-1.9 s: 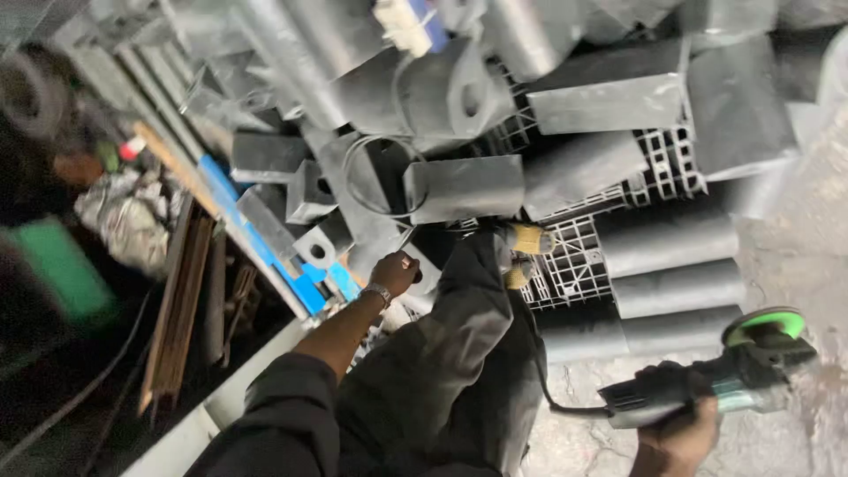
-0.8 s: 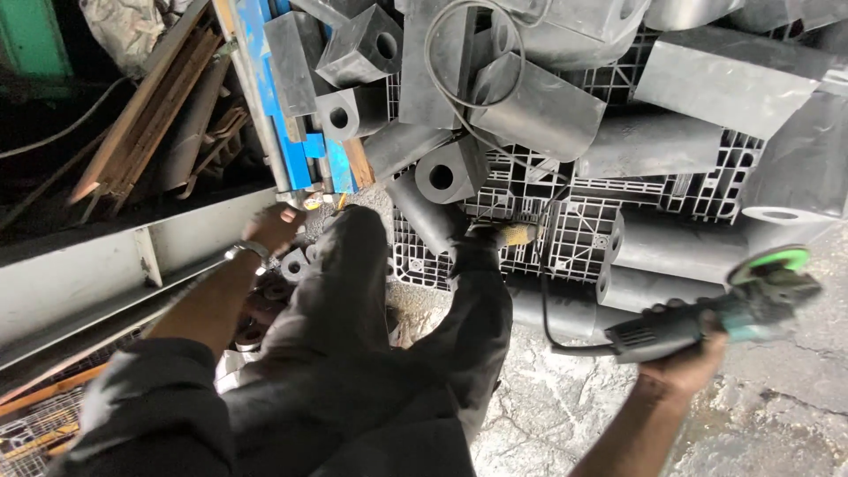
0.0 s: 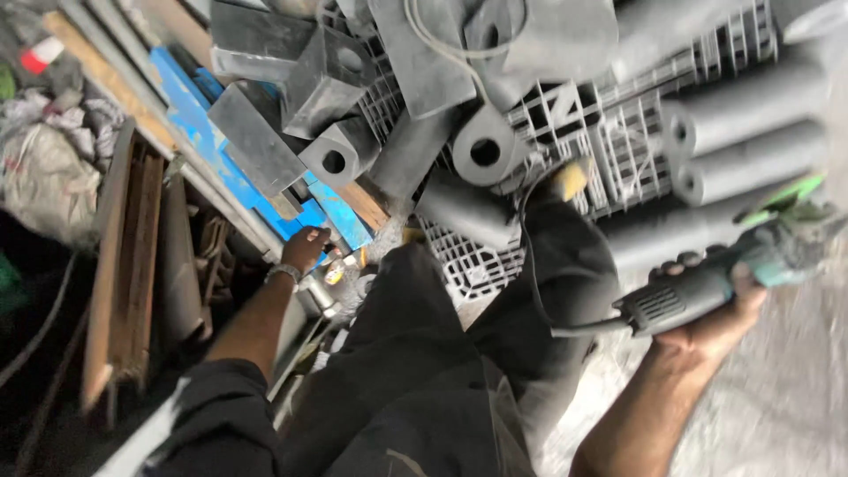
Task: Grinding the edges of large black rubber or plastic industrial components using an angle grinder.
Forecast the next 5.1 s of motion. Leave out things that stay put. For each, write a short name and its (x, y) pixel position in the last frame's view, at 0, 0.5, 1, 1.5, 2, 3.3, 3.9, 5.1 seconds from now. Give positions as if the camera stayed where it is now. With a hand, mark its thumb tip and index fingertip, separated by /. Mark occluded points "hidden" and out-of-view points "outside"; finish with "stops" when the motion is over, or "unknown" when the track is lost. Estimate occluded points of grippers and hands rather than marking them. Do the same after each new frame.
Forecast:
angle grinder with green disc: (729, 272) (711, 368) (700, 378) (651, 360) (648, 323) (581, 289) (559, 307) (593, 333)
black teardrop-profile rubber block with bore: (466, 212) (466, 212) (466, 212) (466, 212) (466, 212) (540, 172) (528, 159) (625, 228)
left hand: (326, 235)/(322, 238) (379, 193)/(371, 197) (624, 184)/(605, 206) (292, 4)/(290, 42) (285, 121)/(280, 119) (523, 174)/(511, 159) (542, 145)/(518, 154) (639, 272)/(639, 245)
right hand: (741, 269)/(712, 254) (754, 367)/(725, 338) (694, 389)/(672, 359) (646, 371)/(626, 342) (651, 323)/(643, 302) (586, 287)/(572, 278) (559, 308)/(545, 300) (591, 330)/(584, 325)

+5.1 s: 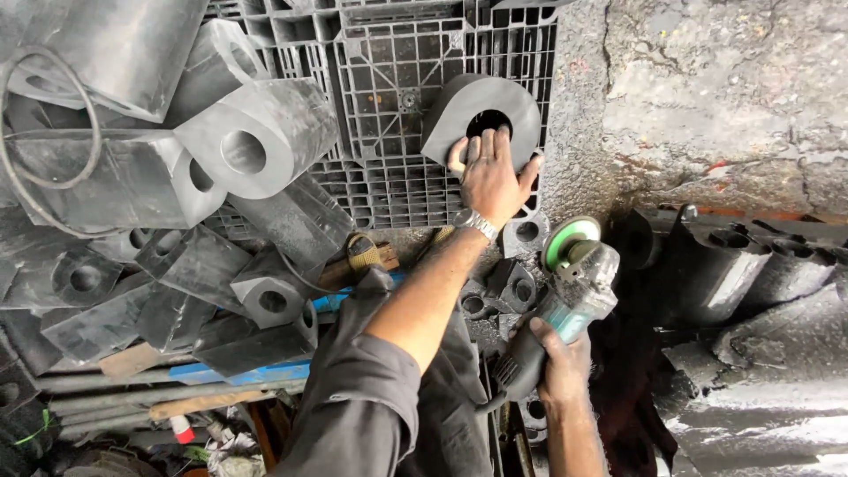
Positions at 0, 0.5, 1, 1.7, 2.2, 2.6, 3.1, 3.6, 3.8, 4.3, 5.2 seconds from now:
angle grinder with green disc: (556, 311) (503, 266) (483, 251) (480, 256) (476, 257) (453, 236) (446, 229) (436, 229) (439, 213) (452, 195) (518, 153)
left hand: (539, 152)/(498, 129) (465, 298)/(466, 288) (445, 289)/(454, 280) (441, 291)/(450, 283) (440, 290)/(450, 283) (422, 280)/(434, 269) (413, 277)/(424, 263) (408, 278)/(420, 264) (410, 260)/(422, 248) (420, 249)/(426, 231) (474, 203)/(482, 203)
right hand: (536, 324)/(541, 309) (470, 284)/(499, 275) (449, 268)/(484, 256) (447, 269)/(478, 264) (445, 274)/(478, 264) (422, 262)/(463, 244) (409, 252)/(452, 233) (404, 252)/(442, 232) (407, 236)/(449, 217) (421, 224)/(456, 204) (484, 181)/(519, 173)

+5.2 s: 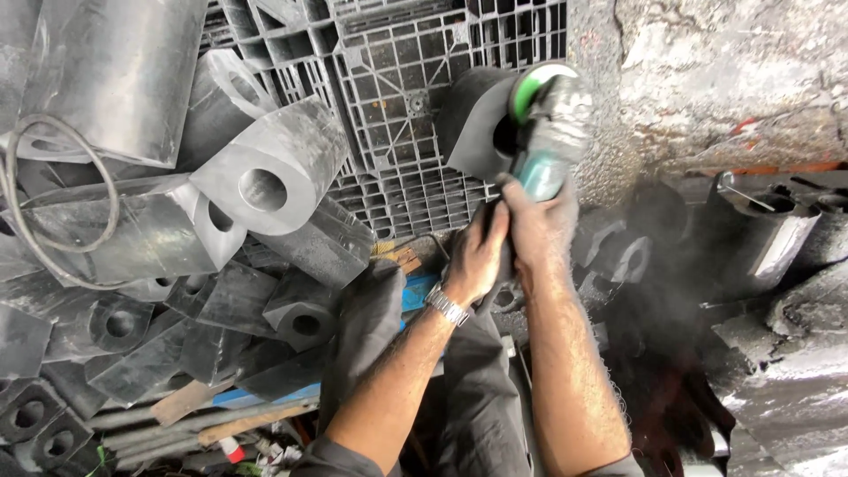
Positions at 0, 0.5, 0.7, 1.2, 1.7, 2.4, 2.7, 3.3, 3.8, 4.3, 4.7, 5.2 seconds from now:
angle grinder with green disc: (541, 156) (545, 160) (553, 181) (507, 185) (492, 203) (545, 185) (521, 178) (549, 209) (530, 230) (512, 258) (485, 230) (477, 225)
left hand: (498, 213)/(505, 209) (498, 216)/(503, 205) (503, 227)/(507, 218) (483, 261)/(480, 233) (471, 258)/(474, 238) (502, 242)/(504, 235) (488, 240)/(494, 230) (506, 257)/(504, 245) (487, 274)/(490, 266) (478, 296)/(482, 284) (456, 281)/(464, 266) (451, 281)/(457, 264)
right hand: (507, 189)/(542, 175) (506, 193)/(543, 177) (514, 200)/(548, 187) (481, 219)/(523, 193) (472, 231)/(509, 196) (505, 221)/(535, 198) (493, 214)/(528, 192) (515, 236)/(541, 215) (497, 251)/(523, 233) (486, 275)/(511, 256) (458, 260)/(496, 228) (452, 261)/(488, 233)

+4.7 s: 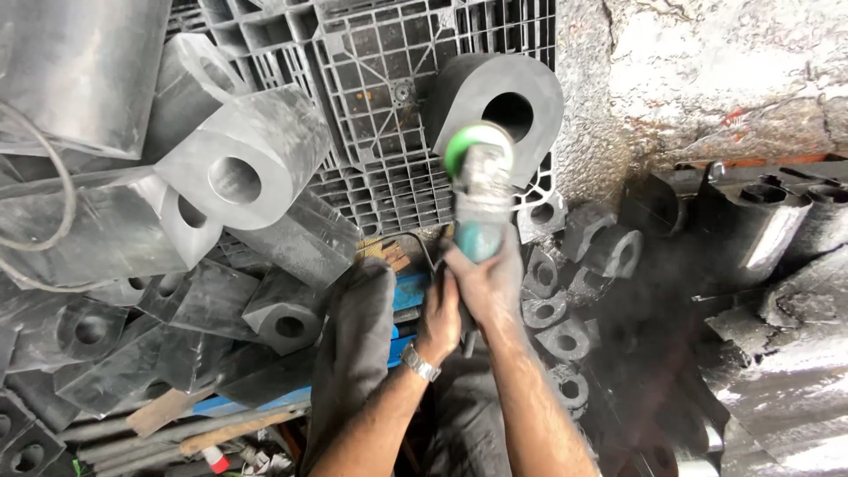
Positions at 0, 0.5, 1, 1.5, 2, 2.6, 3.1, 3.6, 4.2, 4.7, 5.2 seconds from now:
angle grinder with green disc: (480, 215) (471, 209) (491, 234) (499, 253) (496, 246) (499, 233) (507, 222) (500, 238) (494, 238) (495, 241) (481, 224)
left hand: (450, 271)/(459, 255) (445, 270)/(452, 254) (457, 284)/(461, 264) (461, 299)/(462, 280) (462, 294)/(468, 278) (471, 276)/(468, 266) (476, 271)/(473, 262) (464, 282)/(460, 269) (461, 279)/(456, 271) (464, 281)/(466, 276) (448, 271)/(461, 266)
right hand: (452, 247)/(492, 212) (445, 249)/(483, 219) (456, 263)/(491, 240) (465, 278)/(498, 255) (467, 262)/(495, 253) (485, 245)/(495, 240) (495, 238)/(504, 229) (480, 254)/(492, 244) (476, 247)/(485, 242) (475, 247)/(490, 244) (457, 234)/(481, 233)

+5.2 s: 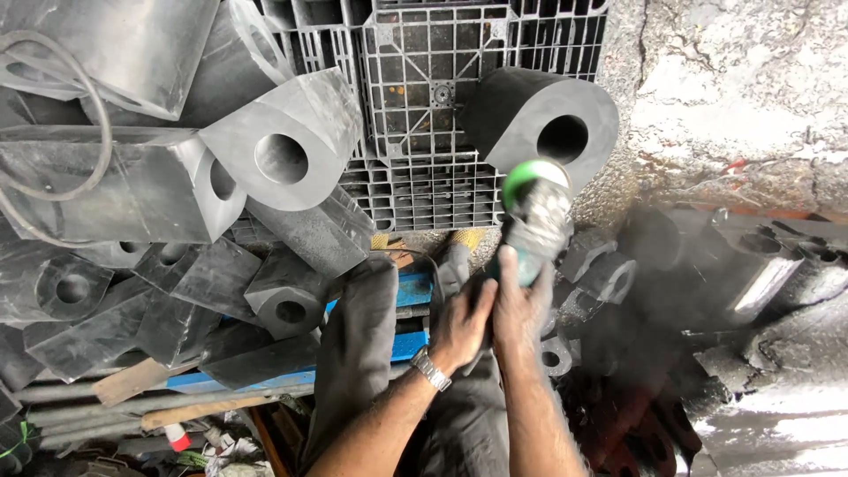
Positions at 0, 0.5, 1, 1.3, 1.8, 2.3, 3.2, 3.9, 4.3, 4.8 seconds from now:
angle grinder with green disc: (530, 241) (521, 221) (523, 227) (550, 227) (554, 251) (587, 242) (615, 215) (619, 164) (588, 180) (600, 164)
left hand: (491, 285)/(495, 279) (489, 265)/(491, 267) (489, 272)/(492, 270) (510, 269)/(505, 264) (514, 286)/(512, 282) (552, 271)/(533, 263) (572, 251)/(557, 257) (564, 222)/(552, 235) (555, 234)/(543, 239) (555, 224)/(541, 231)
right hand: (508, 249)/(524, 249) (509, 229)/(521, 228) (507, 236)/(522, 232) (536, 237)/(543, 236) (536, 258)/(545, 254) (579, 242)/(573, 240) (614, 214)/(606, 216) (602, 184)/(603, 187) (579, 194)/(582, 190) (583, 180)/(586, 183)

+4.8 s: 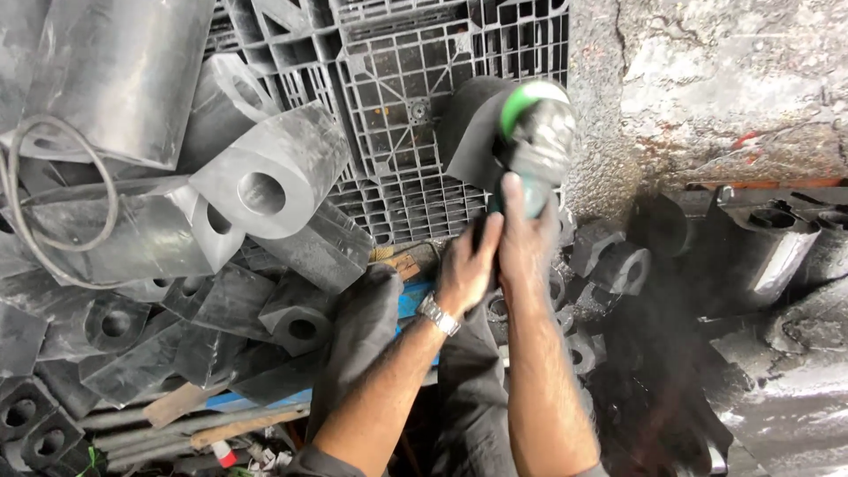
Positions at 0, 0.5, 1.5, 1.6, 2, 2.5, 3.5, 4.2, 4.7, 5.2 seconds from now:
angle grinder with green disc: (530, 166) (511, 165) (519, 283) (525, 305) (573, 339) (591, 340) (586, 332) (545, 322) (529, 309) (541, 322)
black teardrop-profile rubber block with bore: (493, 133) (493, 133) (493, 133) (493, 133) (493, 133) (493, 133) (503, 138) (421, 79) (379, 65) (382, 55)
left hand: (496, 226)/(496, 233) (478, 228)/(481, 230) (486, 309)/(482, 305) (468, 281)/(463, 284) (565, 212)/(580, 162) (509, 107)/(493, 50) (543, 214)/(540, 159) (384, 68)/(341, 20) (457, 138)/(467, 105) (454, 131)/(450, 117)
right hand: (510, 184)/(527, 184) (491, 190)/(523, 196) (515, 295)/(516, 290) (525, 314)/(523, 304) (590, 343)/(576, 329) (605, 345)/(585, 333) (601, 332)/(579, 320) (556, 319)/(542, 311) (545, 311)/(526, 306) (559, 329)/(542, 320)

